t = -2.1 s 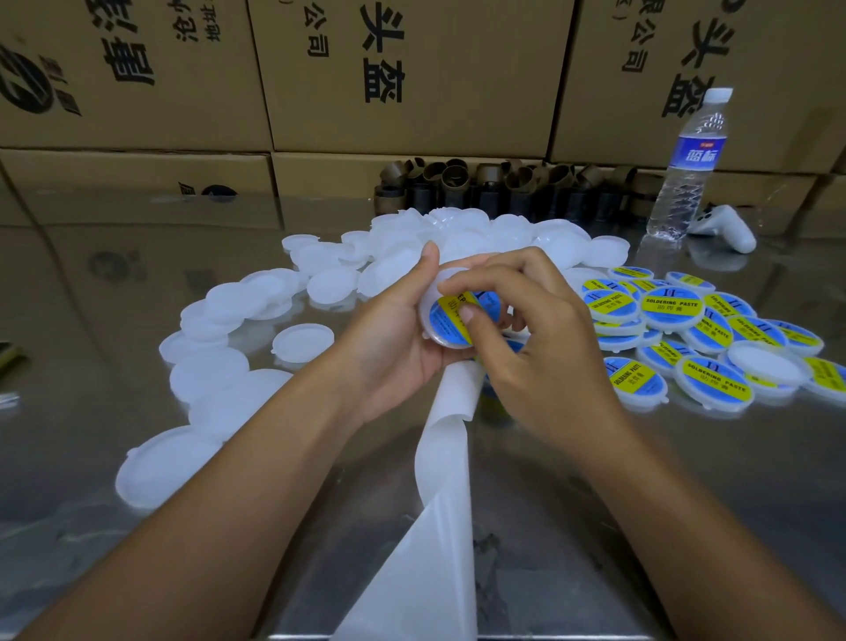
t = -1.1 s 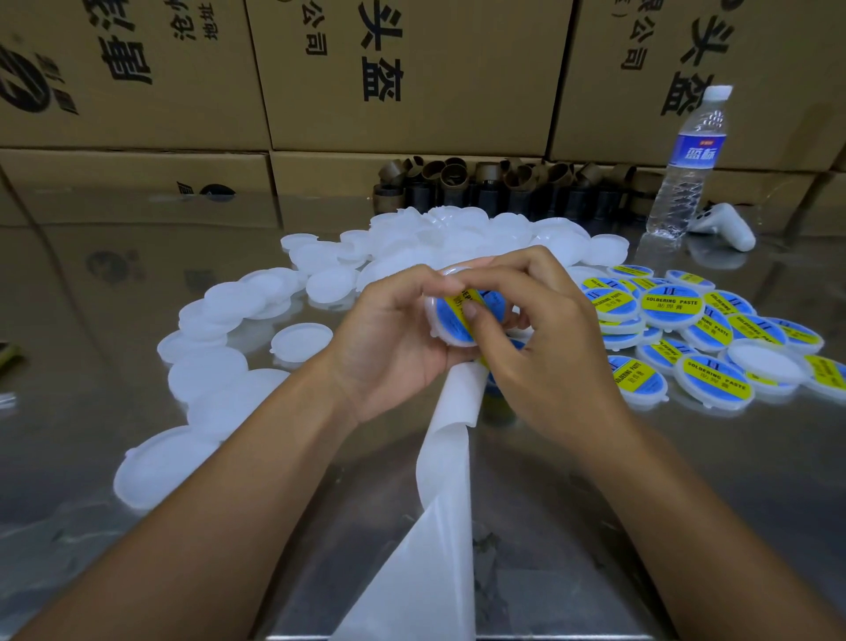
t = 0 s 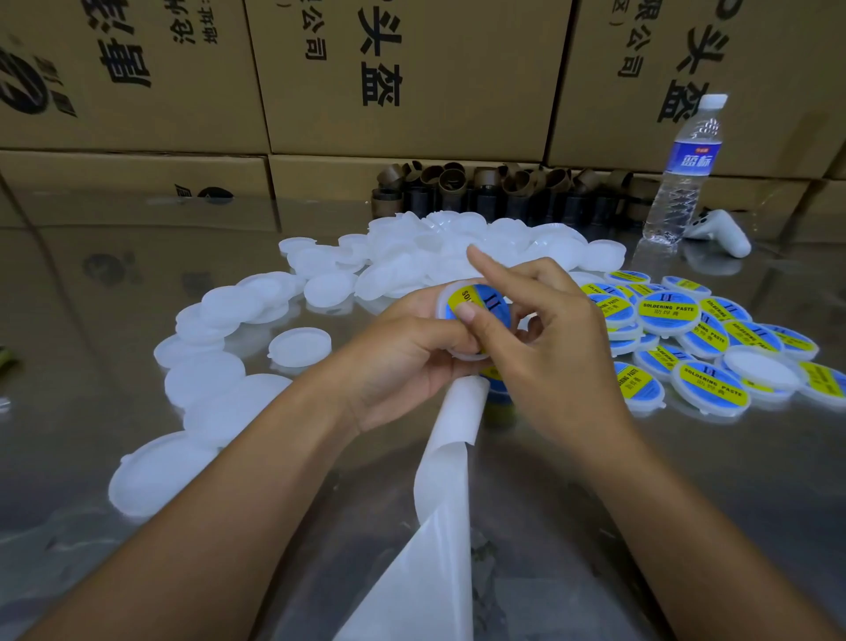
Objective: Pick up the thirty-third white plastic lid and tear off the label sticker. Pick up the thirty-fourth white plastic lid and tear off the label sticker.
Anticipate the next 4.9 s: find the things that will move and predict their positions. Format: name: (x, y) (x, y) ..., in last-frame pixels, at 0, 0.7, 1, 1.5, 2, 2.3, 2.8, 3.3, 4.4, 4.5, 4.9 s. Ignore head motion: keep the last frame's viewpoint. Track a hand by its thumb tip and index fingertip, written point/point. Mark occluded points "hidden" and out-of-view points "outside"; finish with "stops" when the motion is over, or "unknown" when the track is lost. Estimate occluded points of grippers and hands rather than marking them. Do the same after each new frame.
white plastic lid: (472, 317) (471, 329) (463, 324) (451, 306) (458, 295) (466, 286) (636, 285) hidden (641, 346) stops
white plastic lid: (300, 348) (300, 348) (300, 348) (300, 348) (300, 348) (300, 348) (300, 348) hidden (438, 306) (431, 303) (421, 332)
left hand: (478, 351)/(521, 310) (484, 352)/(522, 308) (486, 291)/(518, 290) (458, 257)/(497, 265) (469, 279)/(484, 273) (463, 275)/(470, 265) (356, 318)/(361, 301) (323, 335)/(327, 323) (451, 272)/(471, 269) (436, 265)/(456, 263) (435, 305)/(448, 303)
right hand: (460, 302)/(466, 245) (487, 288)/(476, 283) (487, 287)/(484, 268) (477, 279)/(498, 267) (463, 288)/(479, 290) (479, 283)/(475, 252) (648, 277)/(660, 260) (642, 300)/(645, 289) (448, 304)/(459, 288) (465, 288)/(465, 283) (532, 296)/(540, 281)

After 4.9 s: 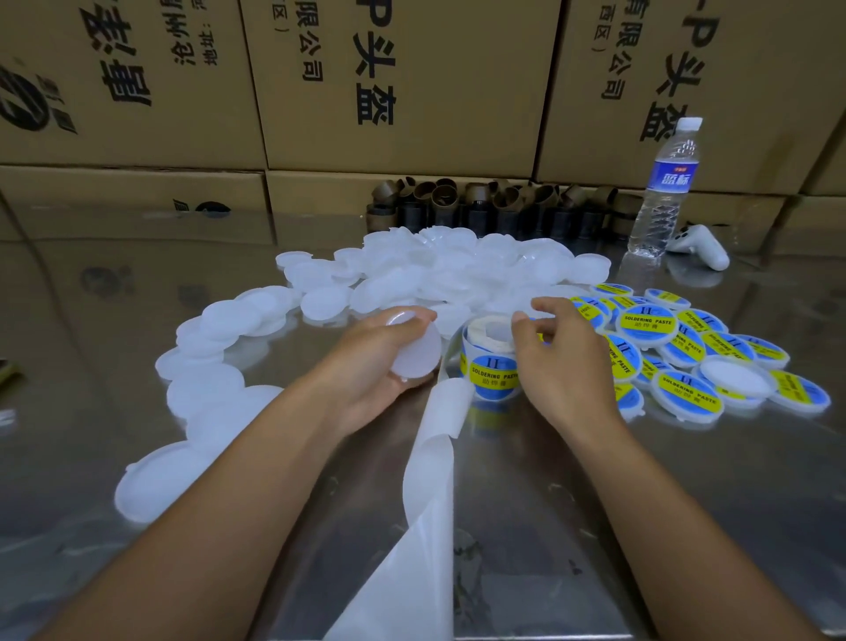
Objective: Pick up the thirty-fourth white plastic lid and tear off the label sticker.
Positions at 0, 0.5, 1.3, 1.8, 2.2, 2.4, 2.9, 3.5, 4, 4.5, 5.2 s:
white plastic lid: (412, 345) (409, 331) (423, 355) (418, 349) (418, 349) (419, 347) (418, 360) (416, 357) (406, 313) (442, 341) (443, 348)
label roll with trailing white backing strip: (493, 357) (497, 356) (502, 361) (495, 363) (492, 364) (494, 365) (495, 363) (495, 355) (484, 379) stops
round blue and yellow sticker: hidden hidden (479, 348) (461, 338) (462, 338) (465, 337) (462, 356) (512, 276) (520, 245) (461, 339) (452, 353)
left hand: (427, 318)/(438, 316) (419, 307)/(432, 303) (485, 347)/(471, 353) (471, 331)/(475, 333) (470, 335)/(471, 328) (461, 319)/(475, 325) (454, 321)/(474, 328) (445, 315)/(458, 334) (400, 274)/(430, 277) (432, 277)/(488, 310) (437, 279)/(496, 328)
right hand: (518, 310)/(526, 295) (526, 311)/(514, 292) (550, 305)/(553, 299) (480, 310)/(472, 291) (482, 312)/(472, 297) (483, 308)/(472, 295) (475, 331)/(459, 323) (539, 299)/(527, 270) (523, 277)/(542, 219) (473, 309)/(445, 304) (450, 333)/(421, 330)

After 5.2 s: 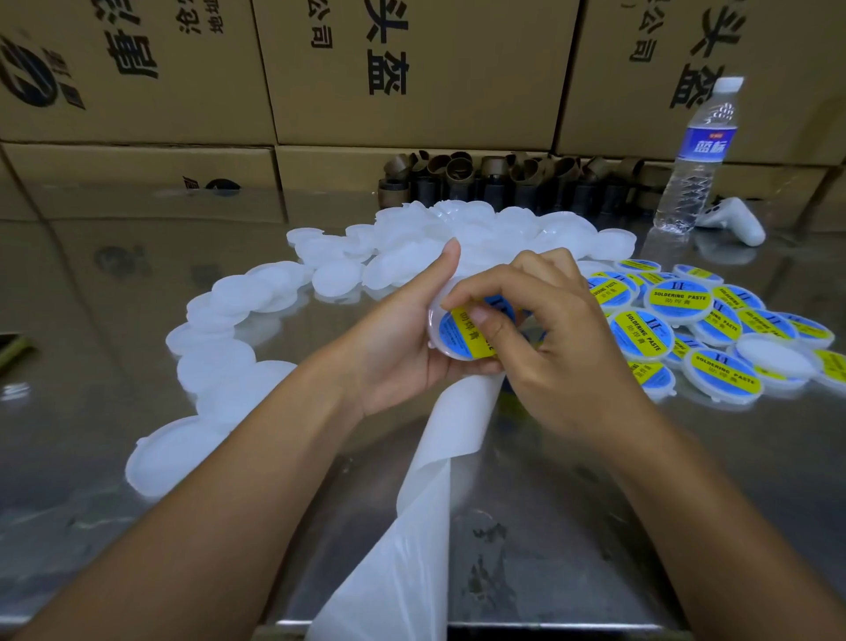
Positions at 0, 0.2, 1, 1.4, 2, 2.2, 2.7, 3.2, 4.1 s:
white plastic lid: (465, 319) (466, 319) (469, 323) (469, 324) (470, 316) (471, 312) (463, 288) (459, 283) (476, 263)
round blue and yellow sticker: (472, 326) (473, 327) (473, 328) (472, 326) (470, 316) (471, 315) (463, 288) (459, 283) (476, 263)
left hand: (456, 249)/(518, 301) (460, 251)/(522, 302) (445, 245)/(526, 299) (425, 236)/(527, 306) (497, 269)/(520, 303) (493, 261)/(531, 291) (475, 227)/(507, 254) (481, 250)/(496, 248) (480, 273)/(492, 256)
right hand: (471, 305)/(439, 301) (469, 304)/(438, 303) (466, 310)/(438, 298) (464, 306)/(443, 276) (487, 285)/(488, 244) (494, 272)/(477, 259) (476, 284)/(486, 311) (462, 299)/(480, 321) (480, 286)/(492, 298)

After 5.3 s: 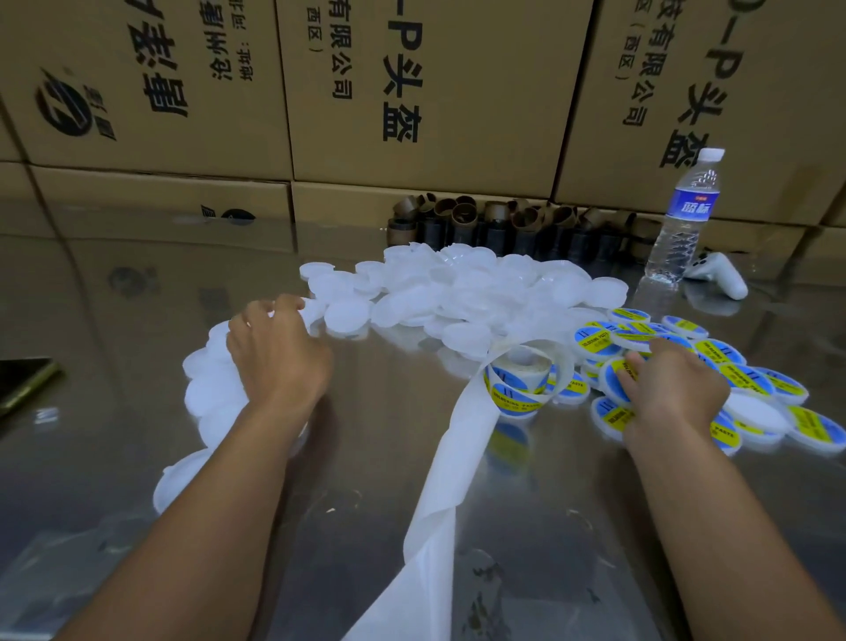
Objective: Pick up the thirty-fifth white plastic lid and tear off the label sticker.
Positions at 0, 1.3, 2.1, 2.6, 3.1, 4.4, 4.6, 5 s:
white plastic lid: (621, 379) hidden (642, 390) stops
white plastic lid: (264, 321) (356, 290) (527, 314) (487, 333) (498, 358) (464, 376) (465, 381) (453, 370)
round blue and yellow sticker: (621, 379) hidden (642, 390) stops
round blue and yellow sticker: hidden hidden hidden hidden hidden (514, 353) (514, 357) (492, 357)
left hand: (305, 334)/(291, 300) (373, 293)/(366, 257) (481, 323)/(468, 279) (454, 305)/(480, 297) (475, 310)/(499, 301) (489, 327)/(503, 358) (499, 347)/(505, 365) (480, 344)/(494, 342)
right hand: (643, 342)/(648, 336) (574, 309)/(575, 295) (526, 317)/(523, 308) (534, 306)/(519, 304) (491, 332)/(502, 312) (533, 359)/(518, 340) (527, 360)/(516, 335) (514, 331)/(513, 329)

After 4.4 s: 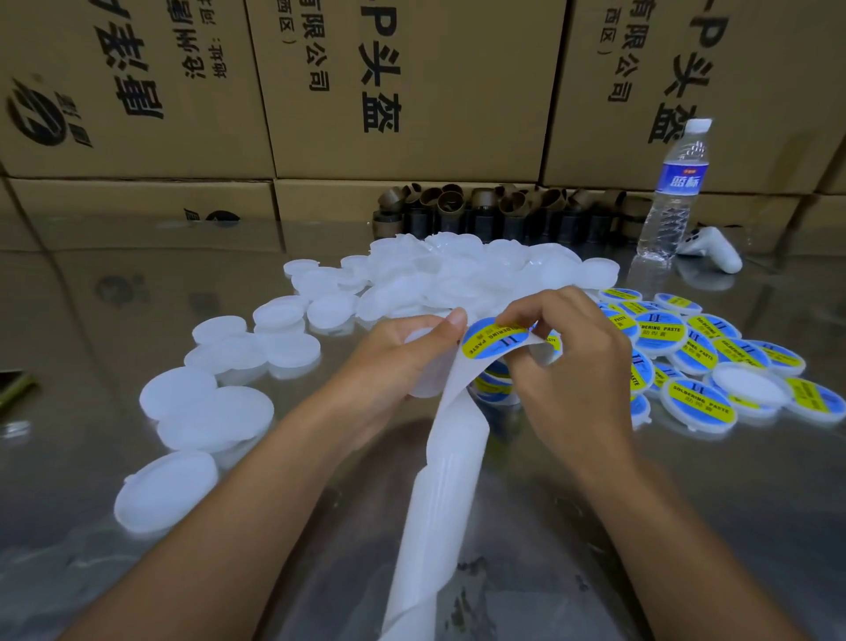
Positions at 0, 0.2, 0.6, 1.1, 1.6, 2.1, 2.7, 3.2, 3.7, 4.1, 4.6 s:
white plastic lid: (427, 362) (425, 366) (418, 357) (419, 356) (413, 363) (411, 374) (394, 345) (437, 334) (436, 350) (436, 354) (444, 354)
round blue and yellow sticker: (494, 338) (495, 342) (472, 343) (473, 352) (465, 351) (462, 371) (522, 255) (502, 298) (458, 340) (444, 348) (452, 356)
left hand: (466, 312)/(485, 344) (476, 333)/(486, 351) (458, 331)/(475, 328) (461, 336)/(477, 333) (454, 314)/(484, 322) (456, 342)/(477, 338) (393, 290)/(422, 310) (427, 292)/(471, 295) (432, 292)/(481, 312) (440, 318)/(473, 326) (443, 307)/(482, 324)
right hand: (514, 343)/(497, 324) (509, 344)/(496, 319) (493, 315)/(492, 313) (492, 342)/(481, 325) (488, 338)/(465, 324) (471, 362)/(456, 365) (522, 292)/(538, 247) (510, 305)/(494, 263) (470, 316)/(422, 328) (446, 326)/(407, 352) (446, 336)/(412, 354)

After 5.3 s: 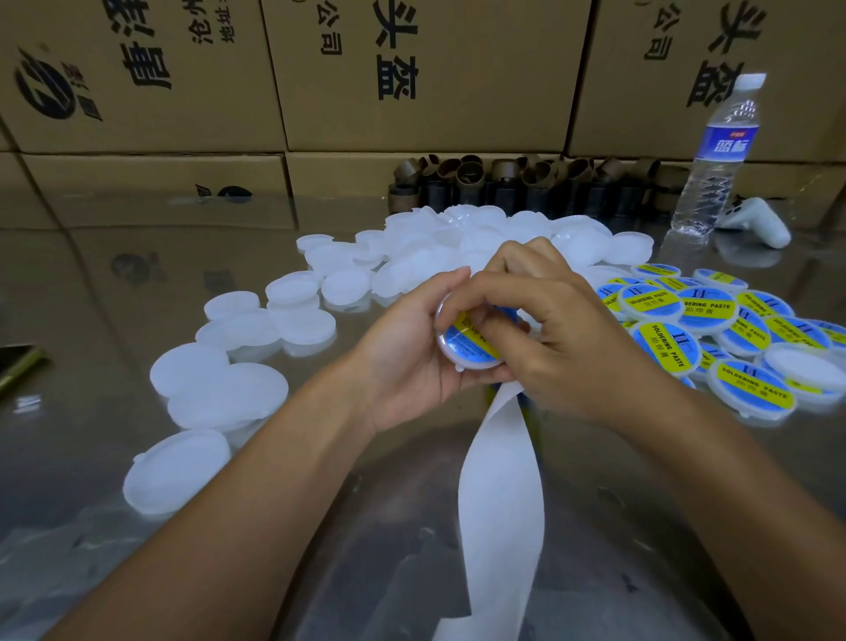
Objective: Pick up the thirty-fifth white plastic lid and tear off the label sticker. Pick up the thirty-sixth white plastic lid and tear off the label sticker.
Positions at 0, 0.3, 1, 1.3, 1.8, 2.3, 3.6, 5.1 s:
white plastic lid: (473, 330) (474, 331) (480, 330) (487, 331) (479, 301) (490, 276) (656, 254) (596, 415)
round blue and yellow sticker: (476, 333) (477, 334) (480, 328) (487, 330) (479, 301) (490, 276) (656, 255) (596, 413)
left hand: (469, 280)/(520, 296) (452, 261)/(524, 295) (423, 241)/(537, 306) (464, 239)/(551, 329) (484, 250)/(516, 267) (487, 275)/(495, 275) (395, 285)/(398, 271) (371, 294)/(376, 303)
right hand: (473, 314)/(429, 328) (470, 313)/(430, 325) (465, 309)/(469, 203) (487, 289)/(482, 238) (491, 276)/(498, 274) (487, 287)/(501, 266) (673, 255)/(670, 232) (606, 286)/(598, 263)

